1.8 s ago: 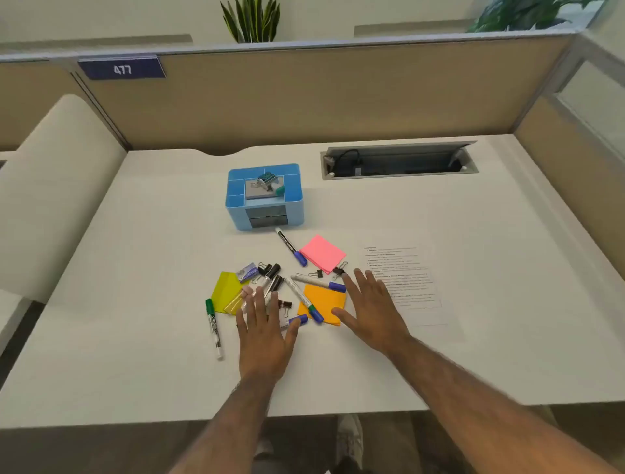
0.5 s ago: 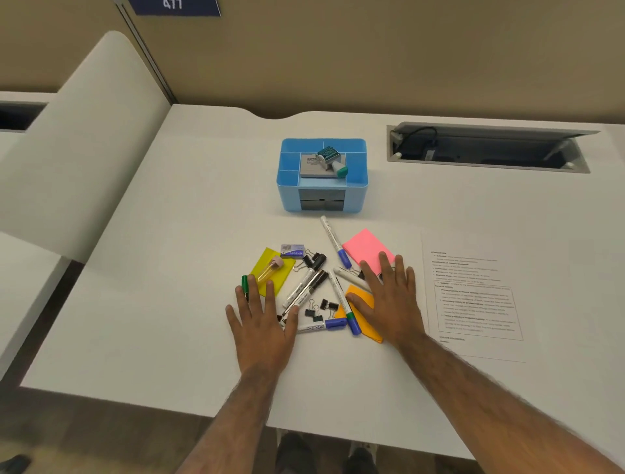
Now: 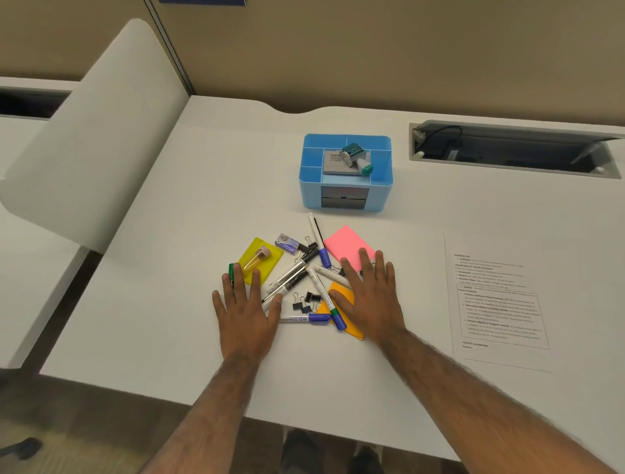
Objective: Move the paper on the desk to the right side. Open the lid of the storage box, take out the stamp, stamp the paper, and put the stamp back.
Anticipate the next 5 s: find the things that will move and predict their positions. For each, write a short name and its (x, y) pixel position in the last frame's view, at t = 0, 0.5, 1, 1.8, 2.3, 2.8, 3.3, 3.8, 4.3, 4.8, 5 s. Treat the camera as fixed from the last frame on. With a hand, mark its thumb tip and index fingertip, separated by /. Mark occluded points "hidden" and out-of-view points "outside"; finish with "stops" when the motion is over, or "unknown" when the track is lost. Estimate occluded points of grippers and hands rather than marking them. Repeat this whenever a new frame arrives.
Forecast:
printed paper sheet: (498, 303) (498, 303) (492, 311) (450, 301) (454, 311) (446, 312) stops
teal and silver stamp: (355, 158) (355, 158) (355, 158) (355, 158) (355, 158) (355, 158) (355, 158) (355, 156) (381, 133) (351, 173) (350, 169)
grey ink pad lid: (340, 163) (340, 163) (340, 163) (340, 163) (340, 163) (340, 163) (340, 163) (340, 163) (350, 159) stops
pink sticky note pad: (349, 246) (321, 245) stops
orange sticky note pad: (341, 313) (318, 312) (323, 308) stops
green-capped marker: (231, 276) (222, 269) (207, 301) stops
blue-capped marker: (333, 276) (306, 275) (323, 281) stops
blue-capped marker with green band: (326, 299) (308, 301) stops
blue-capped marker: (319, 240) (294, 241) stops
blue-capped marker: (304, 319) (289, 318) (283, 322) stops
black-capped marker: (291, 271) (271, 266) stops
black-capped marker: (284, 287) (269, 286) stops
slim silver pen: (286, 280) (272, 275) (269, 281) (269, 281) (269, 281) (269, 281) hidden hidden hidden hidden hidden
small purple and white box: (287, 242) (268, 235) stops
left hand: (274, 295)/(251, 271) (265, 290)/(244, 270) (418, 330)/(414, 296) (430, 363)/(428, 318) (393, 338)/(385, 300) (382, 333)/(370, 298) (318, 202)/(313, 187) (338, 176)/(334, 153) (336, 166)/(334, 147) (335, 163)/(333, 149) (334, 151)/(333, 146)
right hand: (336, 290)/(347, 260) (313, 285)/(321, 262) (494, 310)/(483, 287) (467, 328)/(481, 304) (464, 329)/(479, 304) (465, 326)/(478, 303) (391, 201)/(399, 195) (356, 165)/(372, 161) (370, 149)/(375, 157) (353, 187)/(359, 190) (353, 181)/(358, 182)

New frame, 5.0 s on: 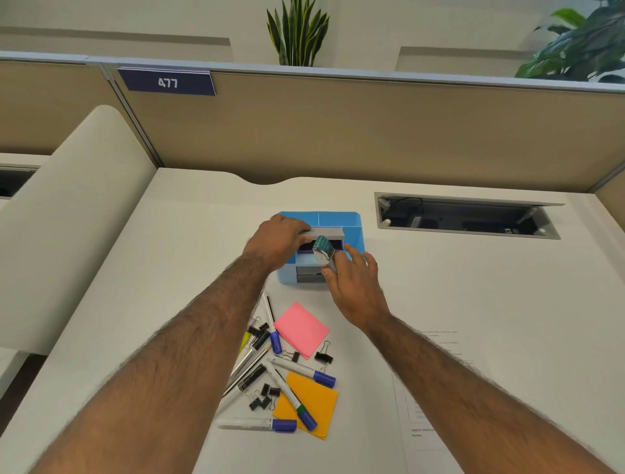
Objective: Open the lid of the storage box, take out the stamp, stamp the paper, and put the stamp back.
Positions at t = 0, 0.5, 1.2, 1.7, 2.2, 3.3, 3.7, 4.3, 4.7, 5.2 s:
teal and silver stamp: (324, 251) (329, 244) (328, 232) (323, 238) (323, 239) (339, 224) (359, 239) (521, 447) outside (498, 470)
grey ink pad lid: (324, 235) (320, 222) (314, 221) (311, 221) (312, 222) (317, 240) stops
left hand: (308, 233)/(306, 226) (304, 210)/(296, 212) (303, 207)/(291, 219) (304, 207)/(292, 219) (306, 209)/(300, 217) (297, 247)/(299, 244) (311, 265)/(310, 248) (458, 425)/(456, 386) (459, 434)/(453, 388) (456, 431)/(454, 388)
right hand: (328, 265)/(333, 263) (338, 252)/(338, 250) (332, 232)/(330, 226) (333, 237)/(323, 222) (330, 241)/(321, 226) (339, 227)/(343, 222) (362, 244)/(366, 239) (527, 451)/(521, 440) outside (510, 472)/(504, 468)

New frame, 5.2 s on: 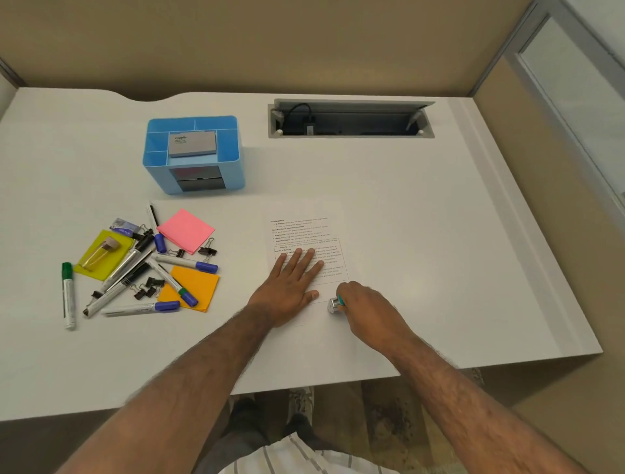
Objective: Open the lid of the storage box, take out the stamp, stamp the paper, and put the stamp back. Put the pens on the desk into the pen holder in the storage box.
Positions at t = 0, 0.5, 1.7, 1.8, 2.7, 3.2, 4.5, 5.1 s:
teal and silver stamp: (337, 304) (334, 303) (306, 230) (279, 205) (198, 132) stops
blue-capped marker: (186, 263) (186, 263) (186, 263) (186, 263) (186, 263) (186, 263) (189, 259) (189, 208)
blue-capped marker with green band: (173, 282) (173, 282) (173, 282) (173, 282) (173, 282) (173, 282) (196, 291) (152, 234)
left hand: (316, 288)/(318, 258) (316, 289)/(318, 258) (241, 218)/(236, 191) (211, 197)/(201, 168) (186, 169)/(174, 136) (176, 180)/(165, 146) (170, 314)/(183, 299) (161, 228)/(164, 221)
right hand: (348, 305)/(343, 302) (354, 302)/(340, 297) (311, 232)/(314, 230) (285, 210)/(292, 207) (193, 136)/(207, 133) (202, 138)/(215, 137) (206, 264)/(208, 259) (193, 196)/(192, 187)

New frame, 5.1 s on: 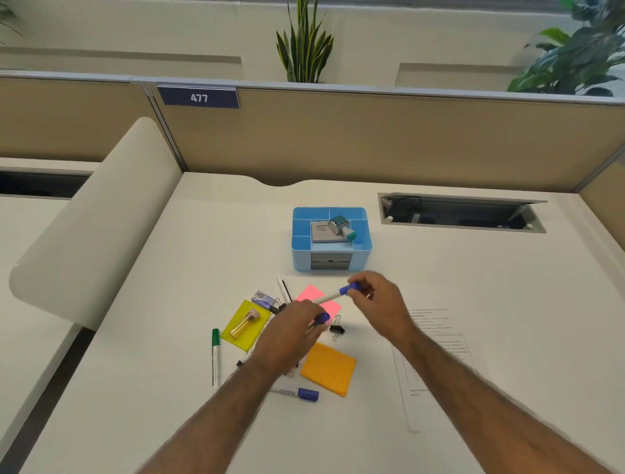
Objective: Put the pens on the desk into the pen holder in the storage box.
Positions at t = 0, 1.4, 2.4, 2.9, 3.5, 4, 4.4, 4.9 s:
blue-capped marker: (336, 294) (327, 215) (327, 215) (327, 215) hidden hidden hidden hidden
blue-capped marker with green band: (314, 321) (300, 199) (328, 203) stops
blue-capped marker: (284, 291) (284, 291) (286, 298) (303, 259) (317, 202) (323, 212) (323, 212) hidden
black-capped marker: (268, 332) (268, 332) (275, 323) (280, 320) (283, 316) (280, 215) (305, 194) (317, 212)
left hand: (325, 317)/(325, 309) (304, 195)/(300, 194) (269, 327)/(263, 324) (278, 322)/(273, 322) (285, 316)/(277, 314) (287, 210)/(281, 206) (308, 193)/(303, 191) (290, 231)/(290, 228)
right hand: (352, 288)/(351, 280) (356, 224)/(353, 223) (289, 319)/(300, 311) (305, 254)/(308, 250) (318, 196)/(319, 194) (352, 209)/(348, 204) (351, 280)/(347, 275) (312, 399)/(319, 380)

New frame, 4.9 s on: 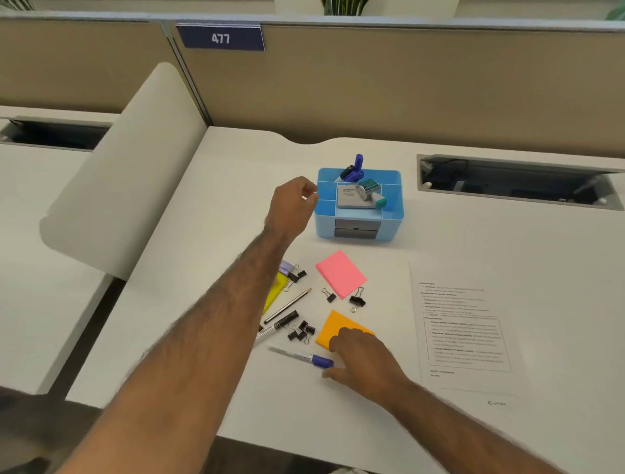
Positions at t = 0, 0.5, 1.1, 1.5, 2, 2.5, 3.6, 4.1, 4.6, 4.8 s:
green-capped marker: (225, 315) (225, 315) (225, 315) (225, 315) hidden hidden (231, 308) (277, 260) (384, 179) (409, 152)
blue-capped marker: (303, 357) (301, 361) (364, 172) (335, 159) (344, 171) hidden hidden hidden hidden hidden
black-capped marker: (276, 326) (276, 326) (282, 322) (282, 315) (282, 220) (331, 146) (338, 167) stops
left hand: (313, 194)/(312, 191) (281, 307)/(281, 304) (287, 322)/(283, 318) (290, 312)/(287, 309) (291, 219)/(288, 208) (330, 142)/(327, 136) (239, 315)/(226, 325) (285, 269)/(282, 274) (344, 254)/(343, 243) (341, 280)/(340, 270)
right hand: (324, 369)/(334, 351) (328, 362)/(327, 359) (377, 157)/(373, 153) (348, 146)/(342, 147) (367, 165)/(360, 162) (382, 257)/(375, 252) (317, 321)/(312, 321) (311, 277)/(313, 266) (384, 173)/(390, 177) (408, 147)/(415, 151)

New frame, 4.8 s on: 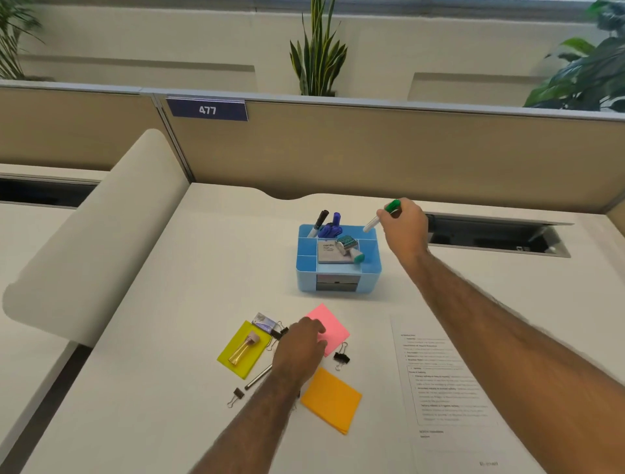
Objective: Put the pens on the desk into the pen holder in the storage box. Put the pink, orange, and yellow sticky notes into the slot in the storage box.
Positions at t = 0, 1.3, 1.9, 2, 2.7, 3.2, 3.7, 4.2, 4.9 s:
pink sticky note pad: (329, 326) (329, 326) (329, 326) (329, 326) (329, 326) (328, 328) (345, 286) (386, 241) (367, 259)
green-capped marker: (382, 215) (372, 235) hidden hidden hidden hidden hidden hidden hidden
slim silver pen: (259, 377) (303, 345) (385, 210) (377, 213) (355, 233) stops
left hand: (324, 336)/(324, 326) (301, 347)/(296, 349) (326, 326)/(326, 320) (319, 330)/(322, 326) (316, 336)/(307, 324) (311, 322)/(303, 315) (323, 288)/(322, 293) (350, 378)/(342, 361) (337, 406)/(332, 371)
right hand: (381, 210)/(387, 213) (331, 322)/(335, 314) (387, 199)/(384, 203) (378, 200)/(377, 204) (369, 284)/(364, 284) (353, 332)/(349, 329) (354, 296)/(358, 291) (396, 239)/(397, 241) (400, 277)/(399, 281)

